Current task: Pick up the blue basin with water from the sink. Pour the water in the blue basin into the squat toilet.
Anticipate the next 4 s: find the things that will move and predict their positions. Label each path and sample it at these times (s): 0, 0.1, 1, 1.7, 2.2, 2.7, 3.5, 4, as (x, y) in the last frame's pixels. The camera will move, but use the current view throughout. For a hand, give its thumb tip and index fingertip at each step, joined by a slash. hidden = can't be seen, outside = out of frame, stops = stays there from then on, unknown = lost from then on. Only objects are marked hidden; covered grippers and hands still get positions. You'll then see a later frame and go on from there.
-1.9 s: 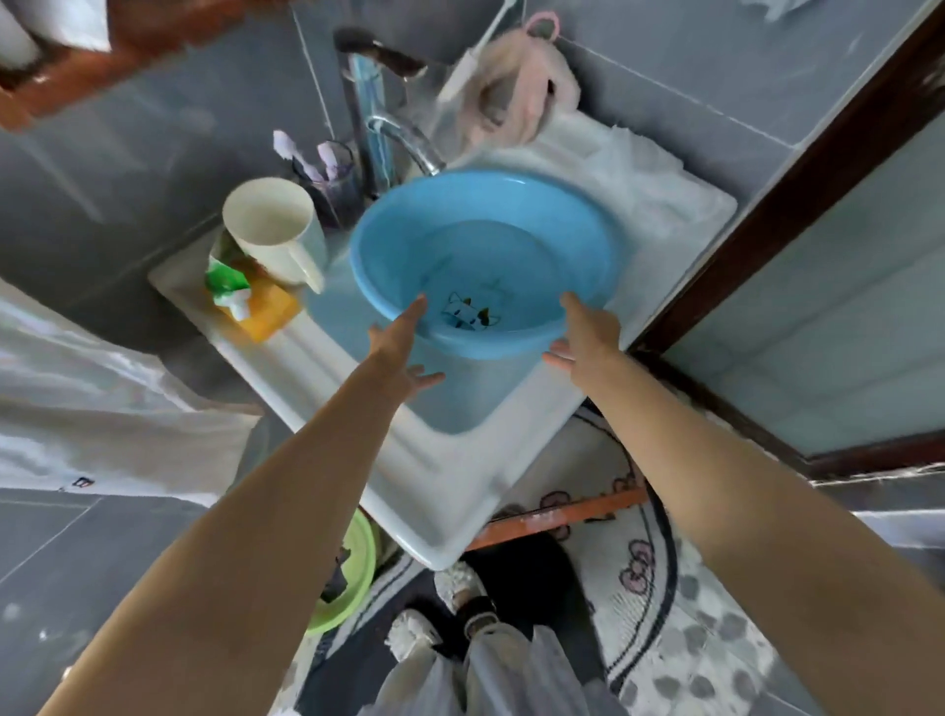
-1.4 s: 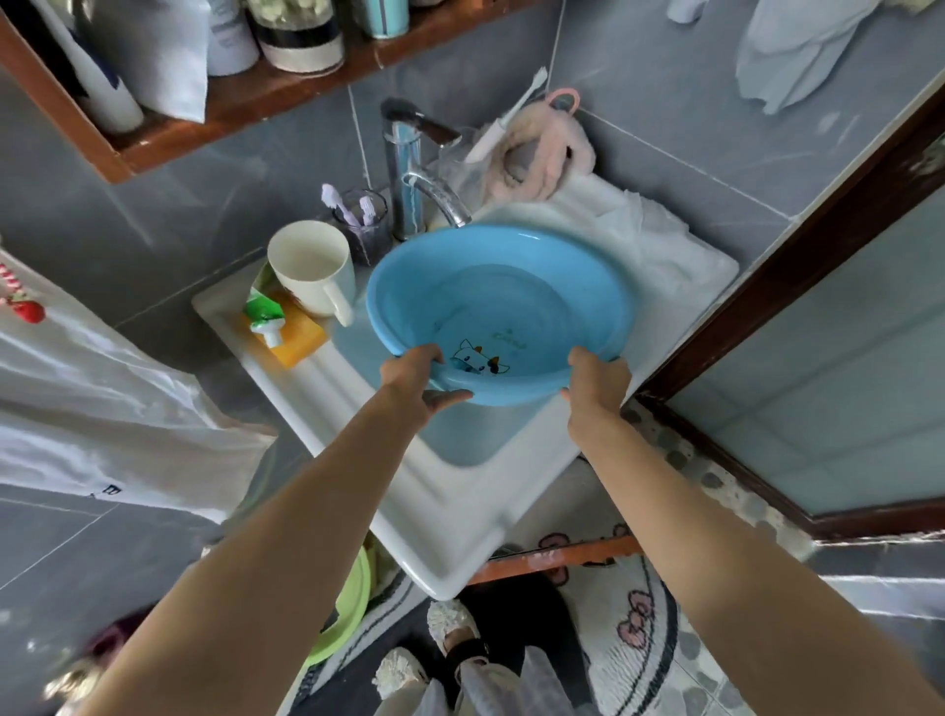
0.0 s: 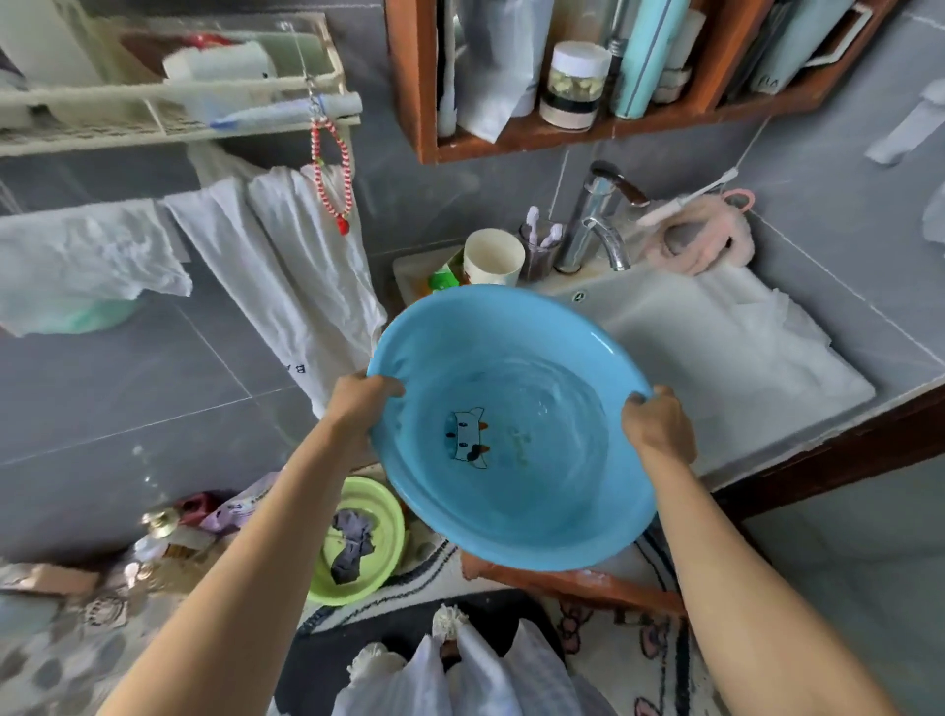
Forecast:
blue plastic basin: (514, 427) (500, 425) outside outside outside outside outside outside
left hand: (398, 392)/(401, 381) (379, 402)/(381, 389) outside outside outside outside outside outside
right hand: (642, 394)/(655, 392) (629, 387)/(641, 384) (185, 524)/(216, 516) outside outside outside (63, 657)/(75, 667) (109, 623)/(117, 632)

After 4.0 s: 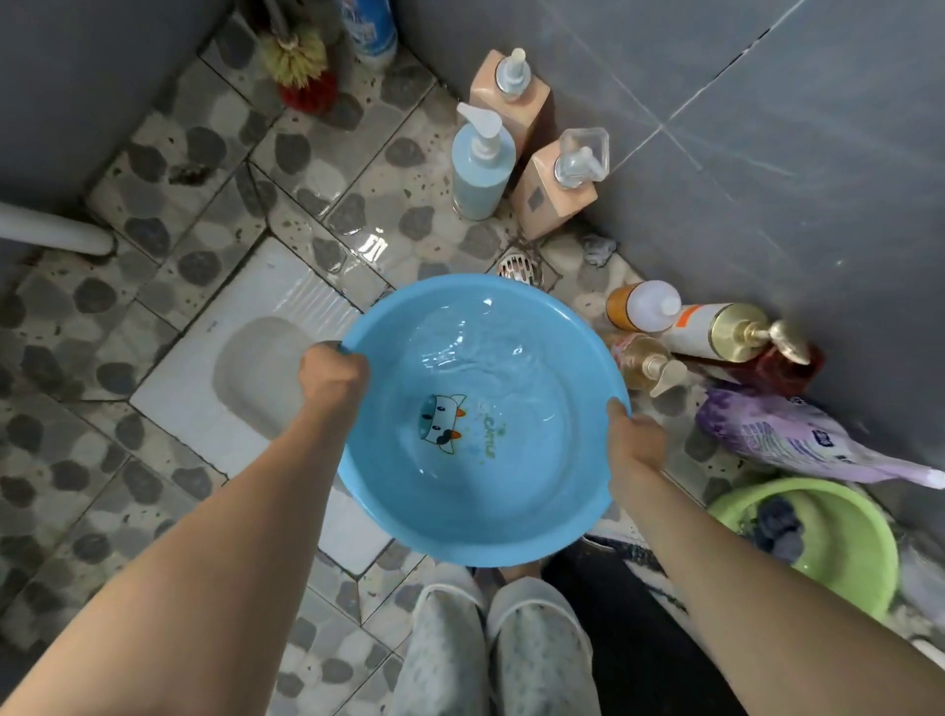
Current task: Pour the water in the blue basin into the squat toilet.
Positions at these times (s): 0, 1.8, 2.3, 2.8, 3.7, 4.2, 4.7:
blue plastic basin: (481, 419) (519, 403) (525, 397) (525, 397) (542, 388) (539, 381) (542, 377)
right hand: (615, 397)/(611, 420) (652, 378)/(655, 400) (648, 373)/(659, 398) (655, 374)/(660, 394) (673, 366)/(677, 376) (678, 368)/(676, 370) (679, 361)/(677, 364)

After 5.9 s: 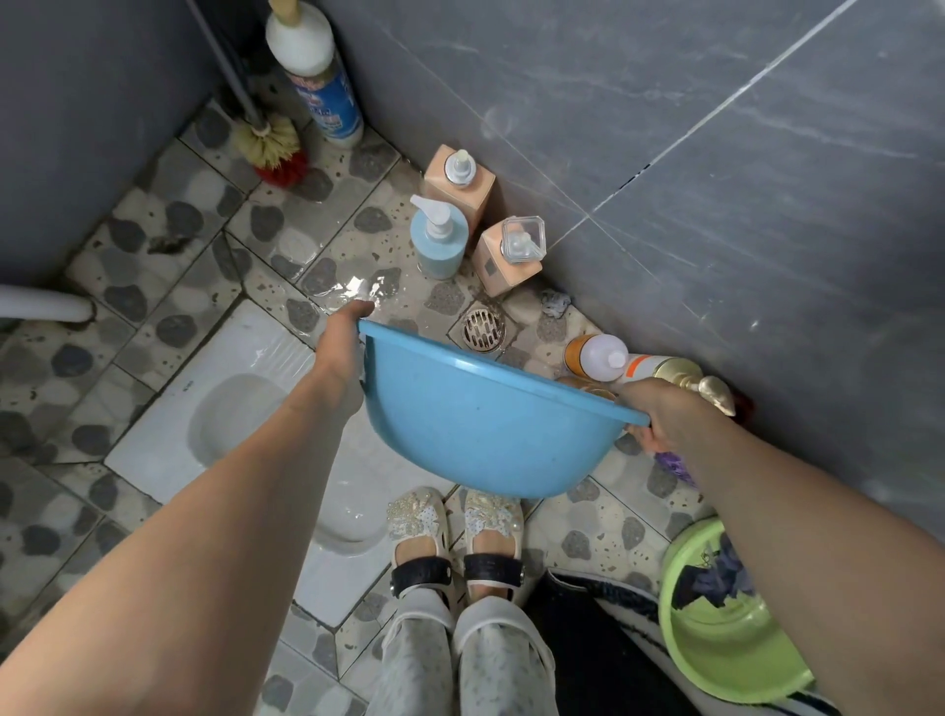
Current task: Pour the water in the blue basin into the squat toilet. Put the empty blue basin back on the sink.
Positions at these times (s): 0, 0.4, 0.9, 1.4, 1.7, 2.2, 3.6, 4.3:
blue plastic basin: (496, 419) (494, 429) (488, 464) (475, 505) (472, 650) hidden hidden hidden
left hand: (378, 308)/(381, 316) (364, 306)/(363, 314) (317, 386)/(319, 378) (234, 499)/(235, 449) (5, 665)/outside unknown
right hand: (614, 398)/(610, 410) (622, 413)/(621, 422) (637, 408)/(642, 411) (680, 500)/(686, 484) (835, 649)/(832, 571) unknown

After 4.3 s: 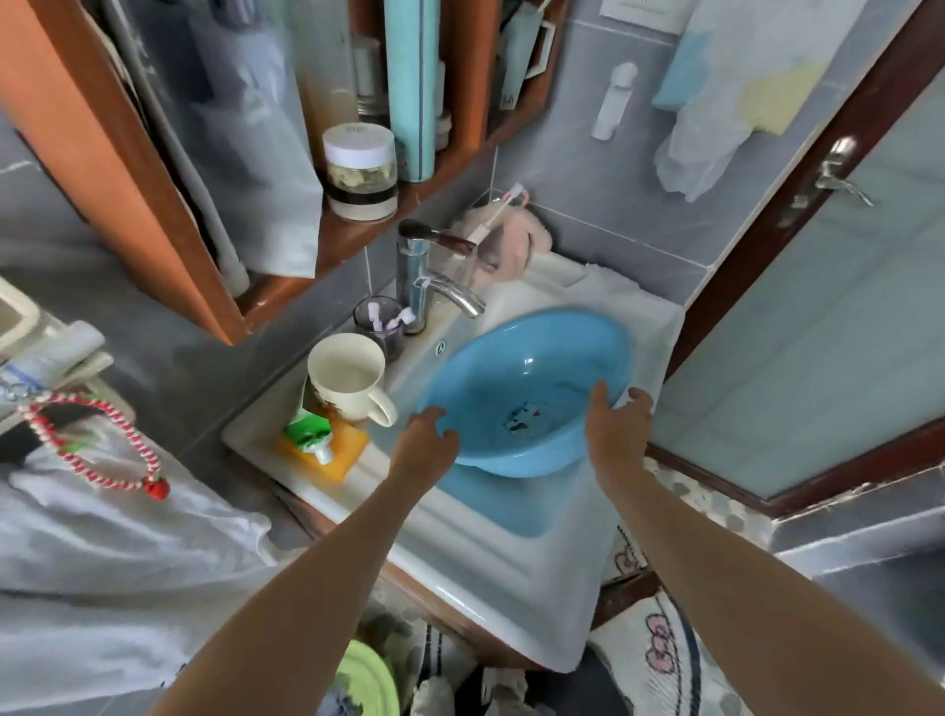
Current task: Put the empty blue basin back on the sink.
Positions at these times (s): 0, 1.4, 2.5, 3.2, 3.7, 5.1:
blue plastic basin: (524, 393) (536, 378) (520, 375) (525, 369) (521, 371) (514, 382)
left hand: (447, 432)/(441, 412) (445, 408)/(427, 387) (465, 455)/(472, 422) (461, 412)/(440, 395) (452, 417)/(415, 381) (457, 389)/(437, 349)
right hand: (600, 381)/(629, 392) (621, 380)/(649, 349) (556, 451)/(562, 471) (600, 430)/(614, 424) (613, 412)/(623, 412) (600, 386)/(615, 343)

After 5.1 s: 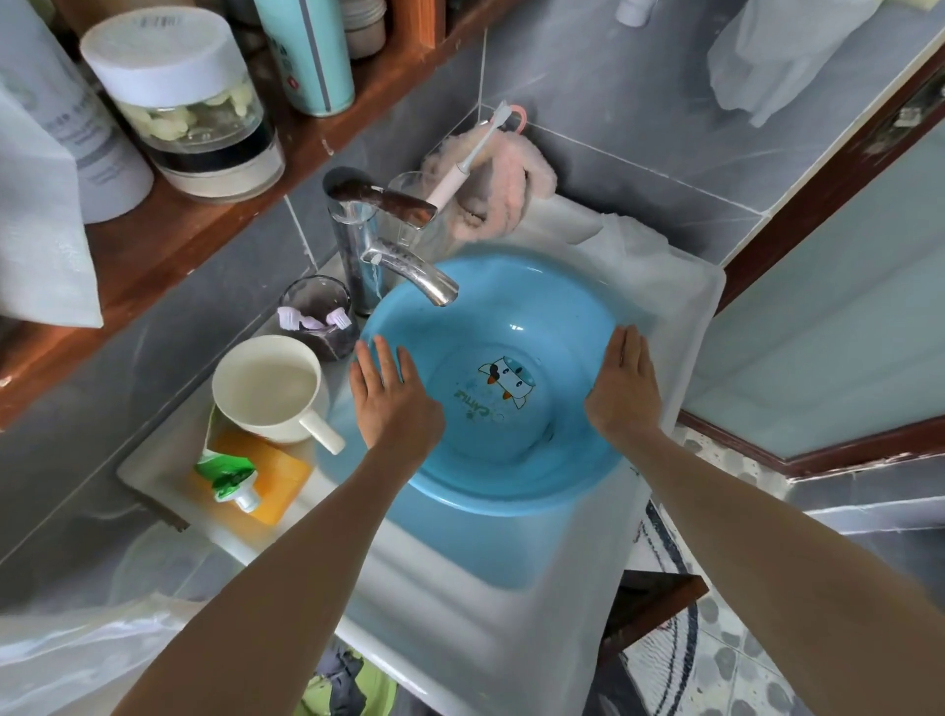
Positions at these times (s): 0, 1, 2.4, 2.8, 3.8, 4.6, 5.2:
left hand: (422, 393)/(395, 340) (416, 381)/(398, 324) (422, 371)/(410, 313) (411, 406)/(393, 352) (392, 403)/(376, 342) (415, 370)/(389, 320) (408, 377)/(382, 331)
right hand: (606, 383)/(628, 327) (601, 407)/(629, 351) (587, 384)/(619, 329) (593, 402)/(613, 342) (587, 399)/(600, 344) (617, 398)/(638, 344) (604, 400)/(629, 341)

